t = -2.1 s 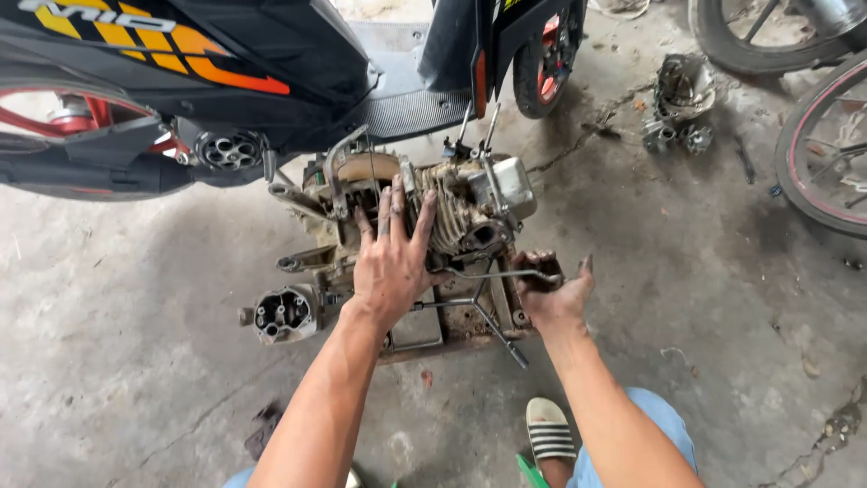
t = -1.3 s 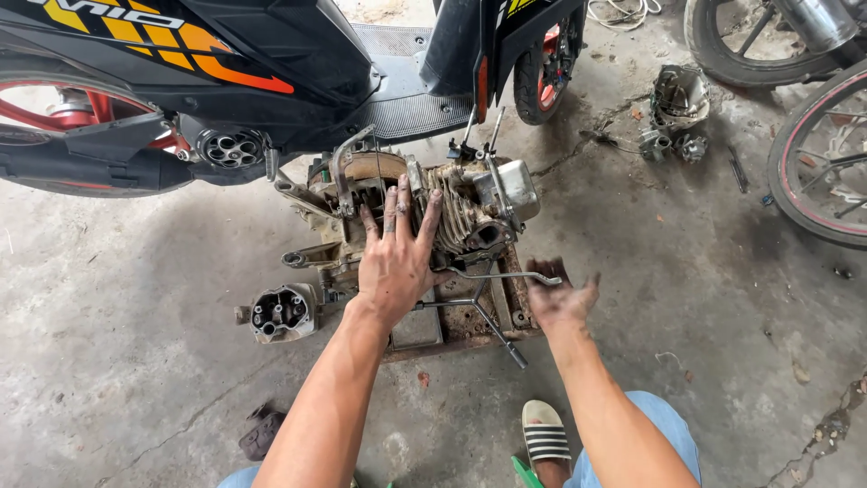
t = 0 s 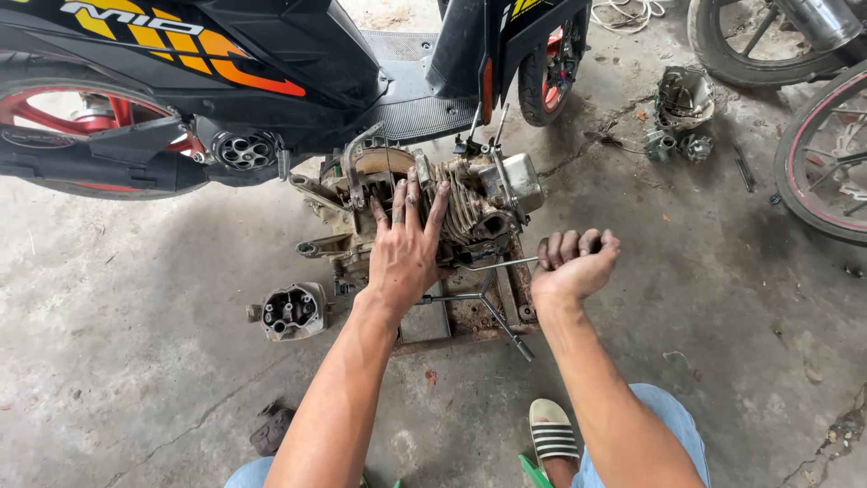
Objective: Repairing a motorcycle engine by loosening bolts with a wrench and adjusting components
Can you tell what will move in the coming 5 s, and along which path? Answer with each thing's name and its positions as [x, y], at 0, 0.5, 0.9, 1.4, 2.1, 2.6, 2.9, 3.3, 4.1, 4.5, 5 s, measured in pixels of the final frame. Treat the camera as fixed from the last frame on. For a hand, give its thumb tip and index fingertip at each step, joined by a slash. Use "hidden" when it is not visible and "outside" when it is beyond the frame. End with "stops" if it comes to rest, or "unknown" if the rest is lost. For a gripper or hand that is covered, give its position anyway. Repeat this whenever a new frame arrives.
silver offset ring wrench: [512, 263] [509, 257] [499, 249] [503, 252] [511, 256] [511, 256] [511, 256] [504, 256] [499, 253] stops
left hand: [408, 252]/[446, 176] [443, 272]/[443, 182] [450, 269]/[443, 179] [451, 269]/[445, 178] [454, 270]/[446, 182] [451, 272]/[446, 184] [463, 269]/[449, 184] stops
right hand: [611, 229]/[589, 255] [591, 212]/[564, 249] [548, 201]/[540, 244] [547, 204]/[541, 248] [664, 206]/[585, 176] [710, 225]/[649, 185] [681, 212]/[648, 163] [622, 213]/[592, 145] [589, 214]/[565, 137] [708, 237]/[667, 174] [792, 256]/[744, 184]

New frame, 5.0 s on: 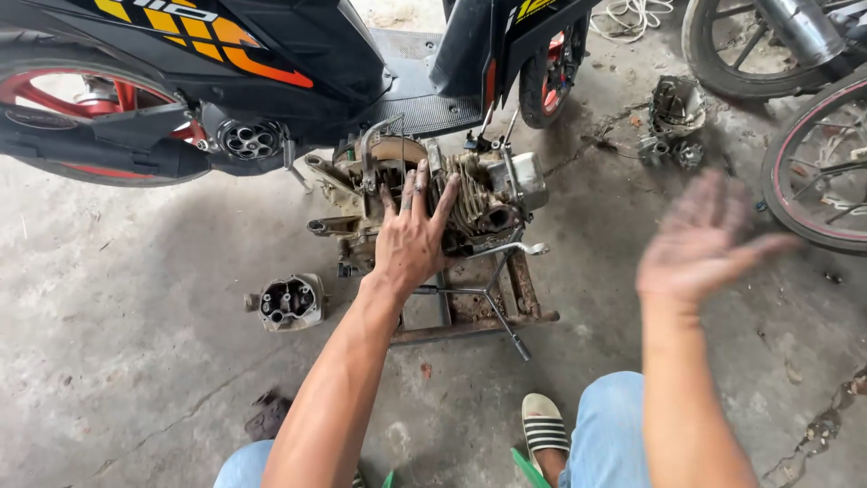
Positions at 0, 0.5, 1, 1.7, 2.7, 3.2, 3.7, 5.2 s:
silver offset ring wrench: [500, 248] [468, 252] [479, 246] [469, 255] [469, 240] [459, 256] [463, 247] hidden
left hand: [464, 258]/[453, 174] [456, 259]/[458, 174] [455, 262]/[459, 173] [425, 245]/[455, 169] [464, 259]/[450, 167] [456, 247]/[453, 168] [454, 260]/[452, 174] [446, 247]/[451, 184]
right hand: [788, 251]/[743, 182] [482, 236]/[480, 153] [469, 234]/[467, 234] [460, 252]/[459, 254] [680, 176]/[604, 153] [471, 236]/[446, 262] [475, 222]/[453, 235] [376, 294]/[379, 192]

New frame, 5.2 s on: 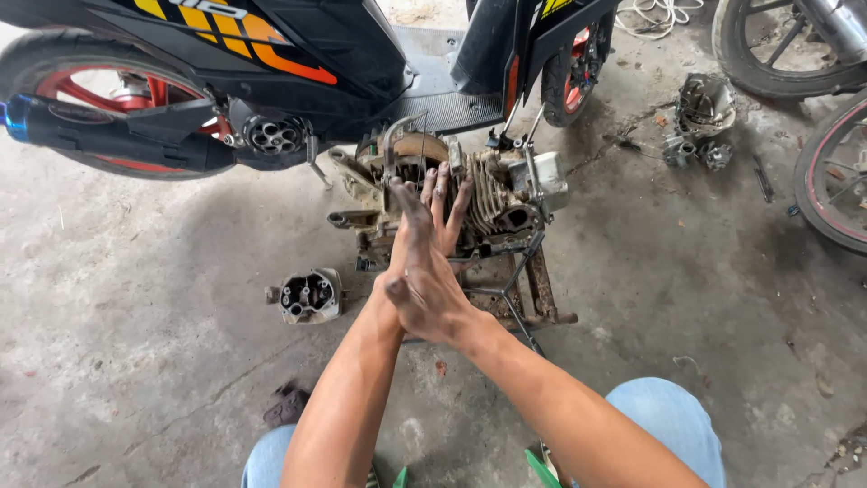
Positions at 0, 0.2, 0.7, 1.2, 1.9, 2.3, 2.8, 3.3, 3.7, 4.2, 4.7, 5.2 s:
silver offset ring wrench: hidden [430, 266] [426, 312] [515, 268] [503, 267] [506, 267] [505, 269] [505, 274] [498, 277] [503, 274] [496, 282] [500, 273]
left hand: [458, 248]/[465, 185] [456, 228]/[464, 183] [444, 232]/[471, 182] [479, 303]/[466, 287] [471, 270]/[373, 259] [468, 266]/[376, 261] [465, 266]/[375, 261] [463, 265]/[374, 260] stops
right hand: [392, 292]/[395, 191] [400, 300]/[420, 223] [437, 306]/[424, 305] [546, 259]/[552, 260] [541, 263]/[548, 262] [525, 267]/[533, 263] [578, 245]/[534, 243] [700, 286]/[655, 272] [610, 231]/[572, 226] [721, 316]/[680, 291] [601, 242]/[565, 234] [686, 305]/[645, 287]

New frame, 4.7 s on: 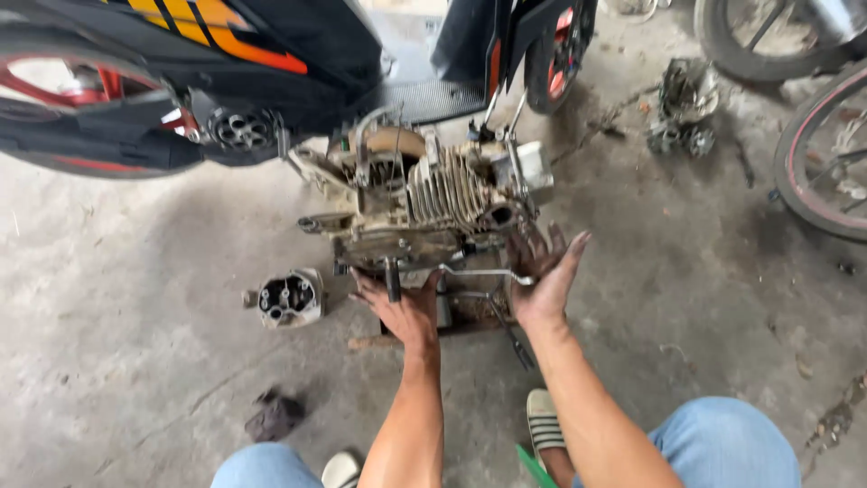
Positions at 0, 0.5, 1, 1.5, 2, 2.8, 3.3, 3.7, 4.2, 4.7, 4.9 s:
silver offset ring wrench: [485, 272] [489, 263] [489, 263] [462, 276] [451, 261] [409, 287] [481, 263] [493, 263] stops
left hand: [447, 256]/[351, 256] [449, 256]/[350, 255] [449, 255]/[353, 254] [446, 255]/[351, 257] [445, 252]/[346, 253] [400, 274]/[360, 262] [454, 263]/[351, 250] [451, 257]/[354, 252] stops
right hand: [593, 229]/[556, 221] [680, 292]/[638, 274] [632, 278]/[630, 293] [529, 239]/[530, 257] [449, 271]/[449, 267] [410, 293]/[411, 282] [507, 263]/[498, 272] [539, 260]/[527, 259] [535, 258]/[521, 259] [536, 262]/[522, 261] [531, 264]/[518, 263]

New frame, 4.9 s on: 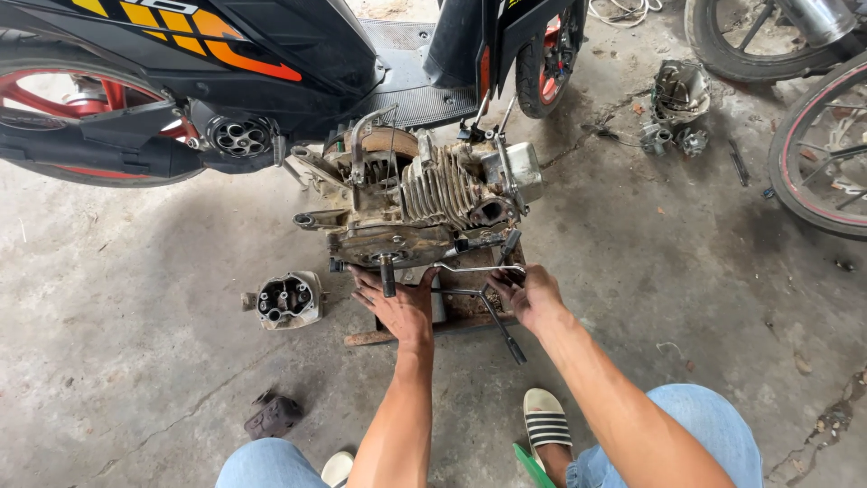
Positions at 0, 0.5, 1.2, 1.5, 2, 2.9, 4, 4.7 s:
silver offset ring wrench: [484, 268] [450, 282] [434, 293] [415, 289] [420, 291] [415, 277] [505, 267] [493, 271]
left hand: [444, 260]/[354, 261] [438, 267]/[353, 265] [376, 310]/[348, 295] [361, 298]/[360, 288] [372, 283]/[370, 277] [370, 284]/[372, 281] [360, 274]/[363, 281] [365, 278]/[366, 285]
right hand: [525, 269]/[512, 268] [447, 282]/[452, 277] [478, 297]/[475, 300] [456, 301]/[454, 301] [456, 295]/[454, 297] [440, 276]/[438, 277] [558, 253]/[535, 269] [543, 265]/[527, 267]

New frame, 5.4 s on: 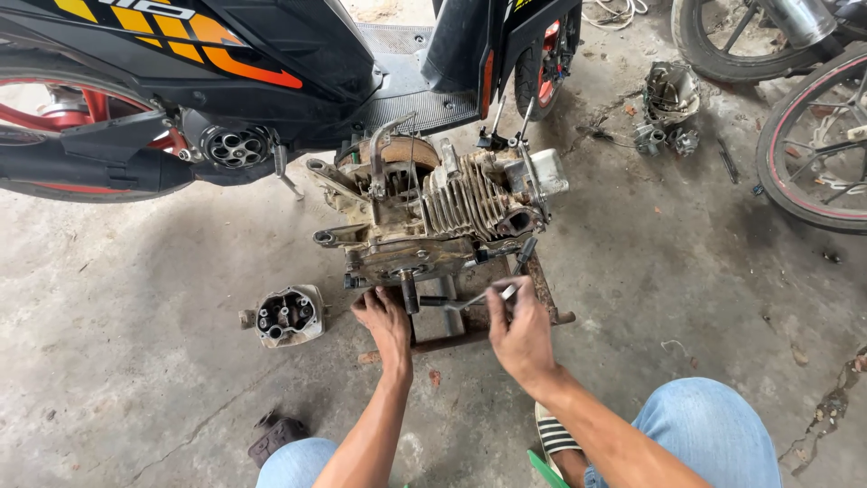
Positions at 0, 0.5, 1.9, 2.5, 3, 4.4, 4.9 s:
silver offset ring wrench: [484, 297] [508, 274] [517, 261] [497, 275] [495, 278] [437, 293] [437, 292]
right hand: [490, 290]/[495, 288] [562, 269]/[544, 276] [567, 252]/[551, 267] [555, 273]/[537, 276] [554, 277]/[535, 281] [483, 289]/[472, 298] [483, 284]/[473, 292]

